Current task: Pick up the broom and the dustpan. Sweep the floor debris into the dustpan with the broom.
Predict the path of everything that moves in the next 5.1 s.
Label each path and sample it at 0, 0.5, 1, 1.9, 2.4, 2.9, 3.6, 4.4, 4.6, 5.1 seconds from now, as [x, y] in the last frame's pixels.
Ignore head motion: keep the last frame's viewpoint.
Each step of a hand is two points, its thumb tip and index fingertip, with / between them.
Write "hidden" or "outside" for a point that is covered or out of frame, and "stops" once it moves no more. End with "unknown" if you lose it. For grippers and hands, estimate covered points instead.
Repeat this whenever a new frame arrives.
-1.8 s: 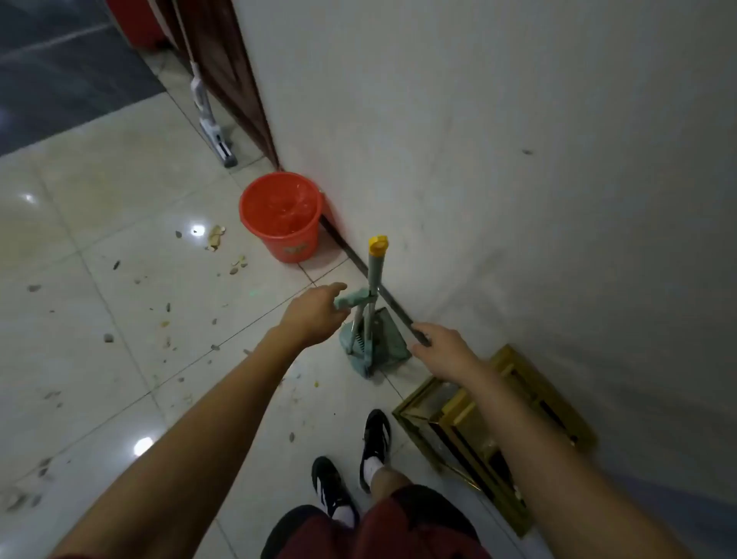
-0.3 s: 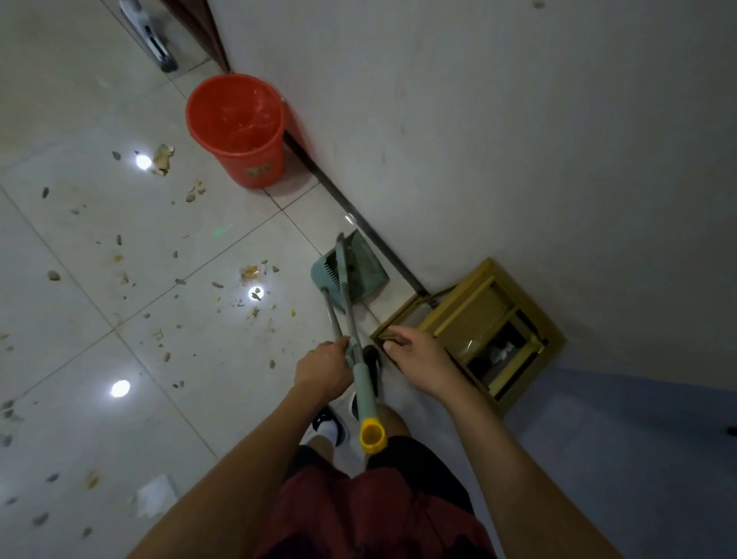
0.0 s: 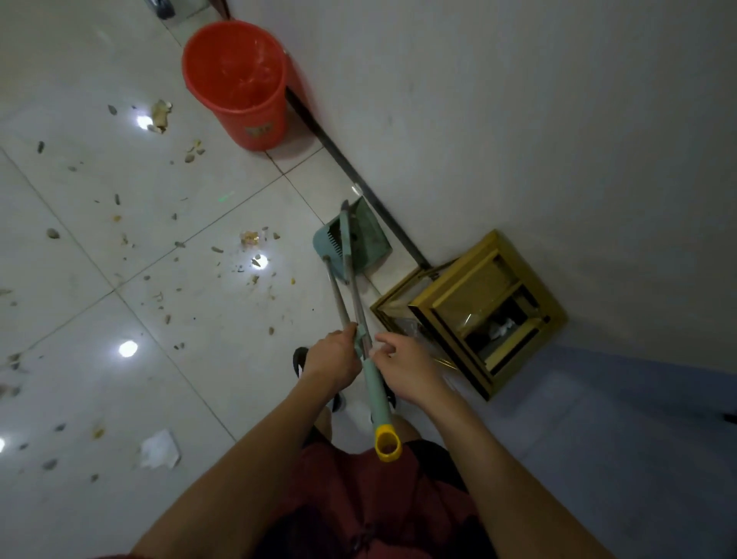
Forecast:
green broom with yellow handle tip: [356, 297] [372, 292] [372, 274] [347, 252] [282, 252] [244, 253] [208, 316] [315, 345] [281, 356] [127, 393]
green long-handled dustpan: [351, 242] [360, 244] [344, 244] [281, 299] [184, 321] [143, 314] [124, 369] [176, 433] [136, 449] outside
pile of food crumbs and shells: [250, 242] [250, 242] [250, 242] [250, 242] [250, 242] [250, 242] [204, 289] [194, 320] [194, 320] [140, 335]
left hand: [360, 352]/[355, 324] [379, 357]/[371, 324] [384, 351]/[377, 330] [288, 380]/[285, 354] [192, 399]/[190, 377] [137, 390]/[142, 367] [127, 438]/[130, 415] [157, 480]/[163, 475] [113, 498]/[122, 499] outside
right hand: [374, 347]/[375, 333] [390, 363]/[383, 346] [398, 366]/[385, 339] [401, 325]/[398, 322] [324, 300]/[326, 285] [270, 295]/[279, 288] [258, 350]/[264, 353] [340, 397]/[343, 389] [299, 420]/[306, 411] [144, 443]/[148, 433]

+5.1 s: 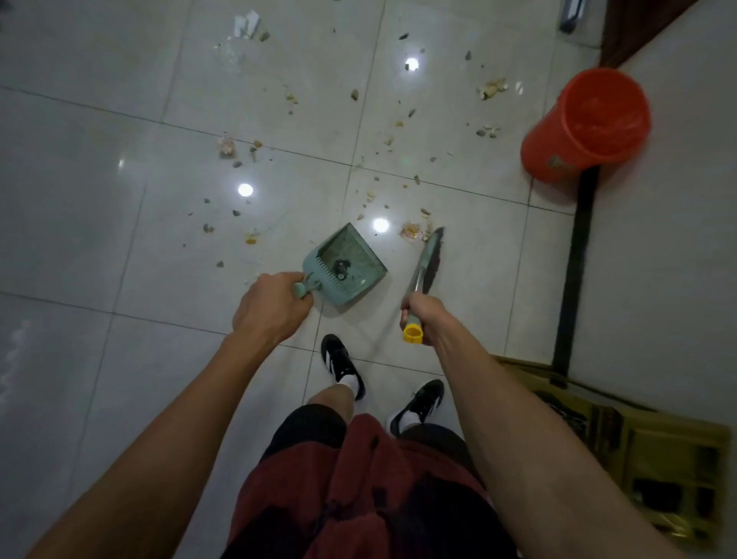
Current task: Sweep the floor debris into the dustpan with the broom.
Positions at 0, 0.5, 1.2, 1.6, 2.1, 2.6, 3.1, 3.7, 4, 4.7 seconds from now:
green broom with yellow handle tip: [423, 271] [364, 217] [341, 250] [249, 328] [176, 395] [194, 352] [258, 277] [346, 185] [326, 194] [338, 270]
green long-handled dustpan: [342, 267] [291, 250] [288, 310] [229, 406] [184, 464] [199, 428] [241, 356] [298, 260] [303, 263] [310, 343]
pile of food crumbs and shells: [415, 231] [346, 199] [350, 197] [350, 197] [350, 197] [350, 197] [350, 197] [356, 188] stops
left hand: [306, 290]/[309, 296] [265, 281]/[269, 280] [278, 368]/[287, 368] [232, 465]/[239, 461] [193, 505]/[194, 491] [211, 468]/[216, 467] [238, 398]/[240, 388] [286, 289]/[289, 288] [293, 294]/[281, 287] [308, 376]/[296, 365]
right hand: [406, 312]/[406, 307] [380, 257]/[381, 251] [396, 281]/[397, 276] [317, 329]/[316, 328] [239, 378]/[239, 378] [275, 320]/[277, 317] [341, 256]/[337, 256] [426, 187]/[420, 188] [422, 199]/[414, 196] [429, 247]/[419, 245]

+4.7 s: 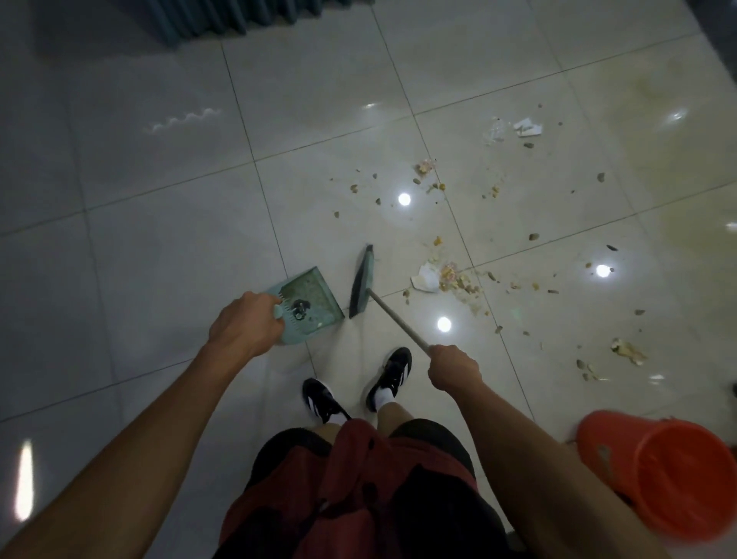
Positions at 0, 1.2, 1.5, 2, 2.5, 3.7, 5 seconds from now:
green broom with yellow handle tip: [374, 297] [277, 190] [249, 153] [263, 138] [293, 135] [459, 164] [438, 74]
green long-handled dustpan: [303, 307] [216, 233] [207, 186] [207, 154] [234, 130] [410, 130] [390, 20]
left hand: [276, 319]/[280, 305] [181, 253]/[177, 256] [169, 208]/[172, 211] [170, 170]/[174, 177] [197, 141]/[197, 147] [376, 110]/[379, 115] [365, 4]/[368, 12]
right hand: [438, 362]/[435, 354] [344, 249]/[346, 245] [311, 192]/[318, 192] [318, 174]/[320, 176] [345, 185]/[347, 188] [477, 243]/[476, 241] [443, 137]/[442, 142]

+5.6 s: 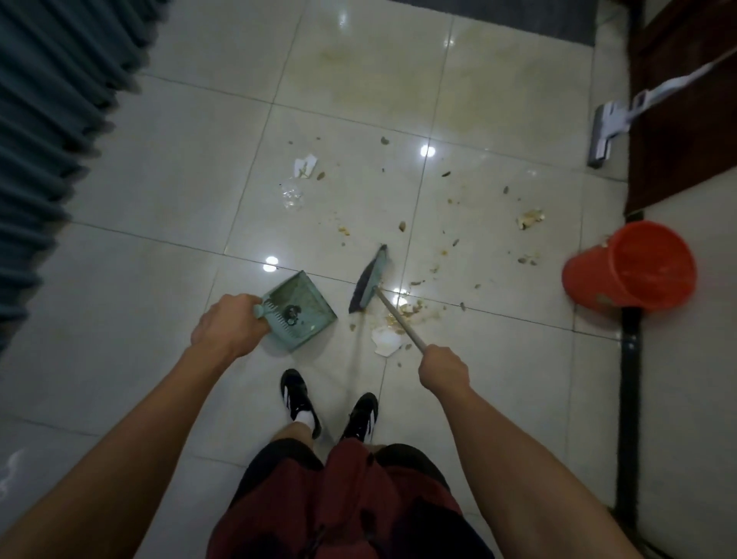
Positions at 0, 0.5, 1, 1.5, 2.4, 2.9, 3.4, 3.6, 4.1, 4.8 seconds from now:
green broom with yellow handle tip: [381, 296] [356, 251] [236, 185] [220, 120] [247, 116] [295, 182] [353, 228] [350, 201] [261, 102] [206, 26]
green long-handled dustpan: [295, 311] [276, 293] [136, 229] [151, 150] [177, 118] [203, 143] [265, 196] [263, 182] [174, 87] [147, 23]
folded white paper scrap: [305, 166] [305, 166] [305, 166] [305, 166] [258, 82] [317, 150] [385, 224] [399, 239] stops
left hand: [261, 319]/[264, 320] [238, 301]/[237, 308] [100, 242]/[96, 247] [104, 156]/[111, 162] [131, 111]/[132, 116] [163, 140]/[167, 145] [227, 173]/[234, 177] [222, 162]/[227, 166] [134, 82]/[140, 89] [103, 22]/[99, 20]
right hand: [430, 363]/[430, 360] [405, 338]/[406, 332] [288, 256]/[295, 255] [274, 179]/[279, 184] [288, 167]/[293, 168] [311, 248]/[314, 250] [349, 309]/[349, 307] [345, 290]/[347, 289] [288, 170]/[294, 173] [250, 76]/[255, 84]

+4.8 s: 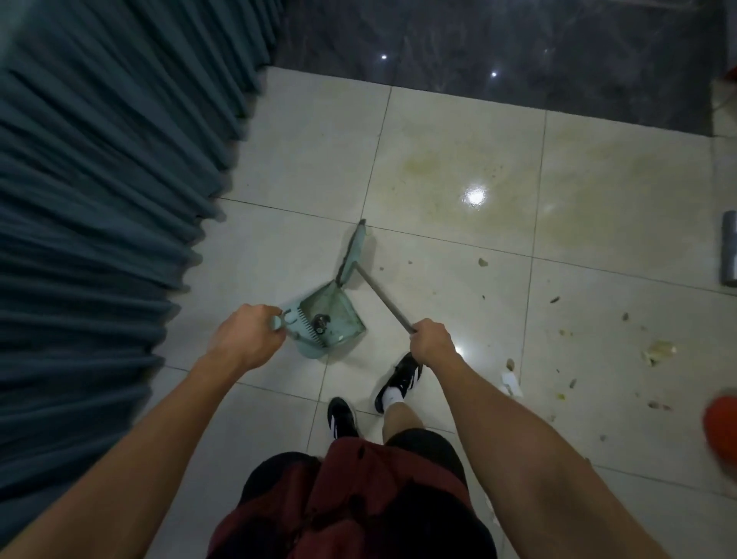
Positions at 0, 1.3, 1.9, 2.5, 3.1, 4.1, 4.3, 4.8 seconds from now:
green broom with yellow handle tip: [362, 271] [517, 389] [532, 329] [544, 274] [566, 333] [633, 264] [655, 250] [657, 276]
green long-handled dustpan: [324, 320] [434, 331] [461, 324] [500, 290] [530, 289] [572, 242] [598, 232] [630, 239]
left hand: [278, 331]/[277, 334] [402, 312]/[402, 312] [431, 300]/[428, 306] [467, 266]/[462, 273] [511, 263]/[510, 263] [554, 206]/[547, 205] [580, 197]/[573, 195] [615, 203]/[607, 203]
right hand: [419, 336]/[417, 334] [512, 475]/[513, 466] [522, 431]/[523, 432] [553, 348]/[549, 346] [555, 423]/[551, 420] [603, 343]/[600, 344] [631, 322]/[625, 322] [633, 340]/[626, 336]

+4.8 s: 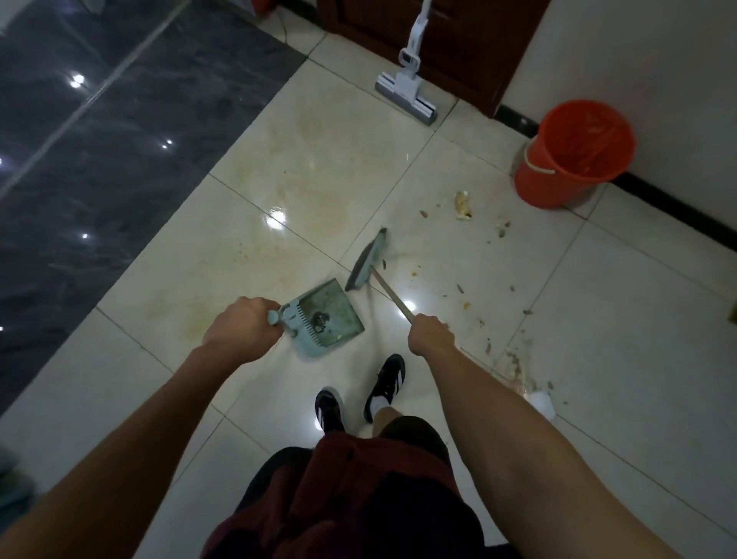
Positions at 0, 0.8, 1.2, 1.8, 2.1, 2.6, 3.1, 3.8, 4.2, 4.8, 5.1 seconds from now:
green broom with yellow handle tip: [377, 275] [438, 377] [430, 340] [430, 193] [439, 145] [471, 156] [476, 230] [480, 269] [499, 192] [532, 112] [533, 115]
green long-handled dustpan: [322, 319] [358, 371] [344, 357] [373, 217] [395, 162] [422, 146] [413, 186] [410, 209] [443, 175] [485, 118] [488, 118]
yellowish peel scrap: [463, 204] [463, 204] [463, 204] [463, 204] [463, 204] [469, 192] [483, 257] [490, 305] [490, 305] hidden hidden
left hand: [279, 324]/[276, 326] [326, 354]/[328, 357] [302, 335]/[301, 341] [335, 210]/[329, 216] [359, 156]/[355, 165] [382, 134]/[380, 141] [380, 164]/[375, 168] [383, 185]/[379, 189] [408, 153]/[409, 159] [444, 103]/[443, 109] [443, 100]/[441, 105]
right hand: [422, 336]/[418, 329] [448, 437]/[449, 427] [448, 423]/[452, 411] [458, 269]/[457, 266] [474, 208]/[473, 208] [499, 218]/[498, 216] [476, 301]/[479, 300] [456, 361]/[463, 359] [490, 282]/[492, 283] [527, 181]/[524, 184] [528, 182]/[523, 188]

